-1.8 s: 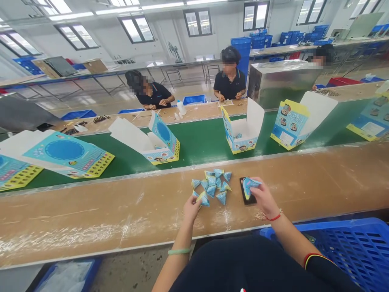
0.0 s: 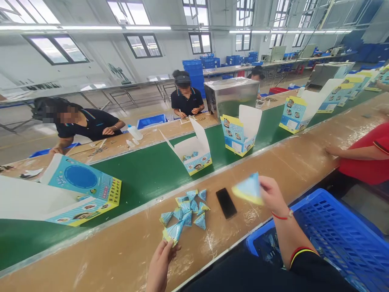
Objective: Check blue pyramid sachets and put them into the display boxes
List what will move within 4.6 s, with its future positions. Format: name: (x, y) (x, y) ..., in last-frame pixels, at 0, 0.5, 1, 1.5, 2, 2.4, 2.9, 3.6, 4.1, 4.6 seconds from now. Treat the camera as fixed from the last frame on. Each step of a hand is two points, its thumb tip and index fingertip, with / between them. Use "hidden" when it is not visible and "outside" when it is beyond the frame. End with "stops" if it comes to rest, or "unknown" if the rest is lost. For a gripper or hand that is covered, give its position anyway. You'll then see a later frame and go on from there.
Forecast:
blue pyramid sachet: (249, 190) (249, 184) (248, 182) (242, 190) (235, 224) (241, 219) (239, 215) (245, 199) (251, 176) hidden
blue pyramid sachet: (174, 233) outside (154, 264) (207, 221) (230, 231) (235, 219) (235, 223) (243, 202) (248, 172) hidden
blue pyramid sachet: hidden (186, 240) (186, 240) (186, 240) (186, 240) (186, 240) (186, 240) (186, 240) (217, 224) (224, 220)
left hand: (176, 239)/(174, 242) (131, 274)/outside (141, 271)/(142, 274) (202, 230)/(199, 237) (231, 234)/(233, 232) (230, 221)/(229, 222) (237, 220)/(235, 214) (219, 214)/(217, 214) (212, 231)/(206, 222) (216, 230)/(213, 219)
right hand: (253, 185)/(259, 196) (252, 185)/(251, 192) (252, 183)/(254, 189) (245, 188)/(253, 193) (237, 224)/(236, 233) (238, 219)/(242, 223) (241, 225)/(241, 222) (247, 201)/(248, 197) (250, 171)/(252, 173) (240, 126)/(240, 126)

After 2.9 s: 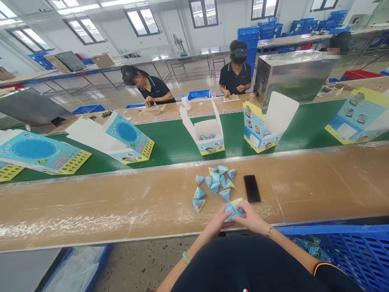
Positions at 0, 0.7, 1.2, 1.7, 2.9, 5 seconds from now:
blue pyramid sachet: (236, 208) (248, 196) (264, 176) hidden hidden hidden
blue pyramid sachet: (230, 213) (245, 197) (261, 172) hidden hidden hidden
blue pyramid sachet: (198, 204) (198, 204) (212, 206) (218, 205) (238, 210) hidden
blue pyramid sachet: (226, 195) (226, 195) (226, 195) (226, 195) (250, 192) outside
left hand: (232, 211)/(234, 205) (220, 197)/(219, 196) (212, 207)/(210, 197) (215, 208)/(216, 198) (233, 208)/(231, 212) unknown
right hand: (234, 216)/(236, 214) (249, 199)/(252, 195) (264, 171)/(266, 174) (269, 119)/(271, 118) (241, 196)/(240, 192) (357, 183)/(345, 193)

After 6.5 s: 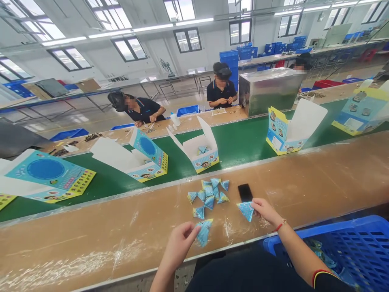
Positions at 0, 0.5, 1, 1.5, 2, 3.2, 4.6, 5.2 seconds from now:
blue pyramid sachet: (204, 231) (215, 220) (214, 210) (216, 207) (216, 203) (224, 203) (240, 201) (267, 198)
blue pyramid sachet: (246, 210) (248, 203) (245, 203) (258, 185) (279, 176) (263, 189) (262, 200) (272, 199)
left hand: (203, 225)/(192, 240) (212, 221)/(205, 233) (210, 216)/(210, 224) (211, 215)/(213, 214) (214, 213)/(215, 213) (213, 205)/(214, 203) (236, 203)/(235, 208) (268, 215)/(270, 213)
right hand: (249, 205)/(257, 211) (253, 198)/(258, 206) (251, 204)/(253, 212) (263, 192)/(260, 198) (277, 186)/(272, 190) (274, 193)/(275, 202) (272, 199)/(270, 207) (276, 195)/(278, 202)

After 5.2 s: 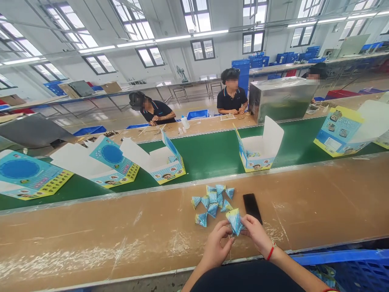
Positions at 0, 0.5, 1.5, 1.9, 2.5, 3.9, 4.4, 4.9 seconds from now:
blue pyramid sachet: (233, 221) (252, 190) hidden hidden hidden hidden hidden hidden
blue pyramid sachet: (237, 222) (256, 185) hidden hidden hidden hidden hidden hidden
blue pyramid sachet: (213, 210) (213, 210) (227, 212) (235, 219) (242, 223) (242, 219) stops
blue pyramid sachet: (227, 206) (227, 206) (235, 211) (247, 212) (290, 195) (285, 215) (278, 214) (274, 212)
left hand: (230, 240)/(233, 238) (220, 229)/(221, 233) (223, 221)/(224, 212) (236, 226)/(228, 214) (235, 220)/(236, 222) (239, 227)/(233, 216) (241, 219)/(236, 223) (238, 221)/(231, 220)
right hand: (240, 218)/(244, 226) (256, 184)/(259, 187) (238, 218)/(234, 209) (249, 216)/(245, 210) (284, 196)/(281, 196) (282, 210)/(281, 213) unknown

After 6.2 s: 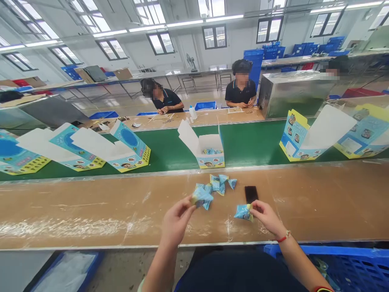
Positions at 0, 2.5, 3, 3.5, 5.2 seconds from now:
blue pyramid sachet: (202, 195) hidden hidden (215, 196) hidden
blue pyramid sachet: (244, 212) (270, 216) (286, 211) (263, 204) hidden
right hand: (248, 211)/(251, 215) (280, 219)/(274, 211) (294, 216)/(291, 216) (273, 203)/(269, 206) unknown

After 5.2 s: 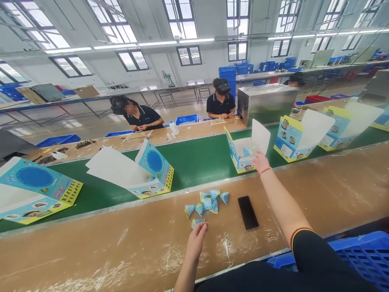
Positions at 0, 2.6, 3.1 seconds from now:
blue pyramid sachet: (198, 223) (257, 228) (264, 223)
blue pyramid sachet: (224, 197) outside outside
left hand: (205, 223)/(206, 225) (256, 230)/(252, 238) (265, 226)/(257, 230)

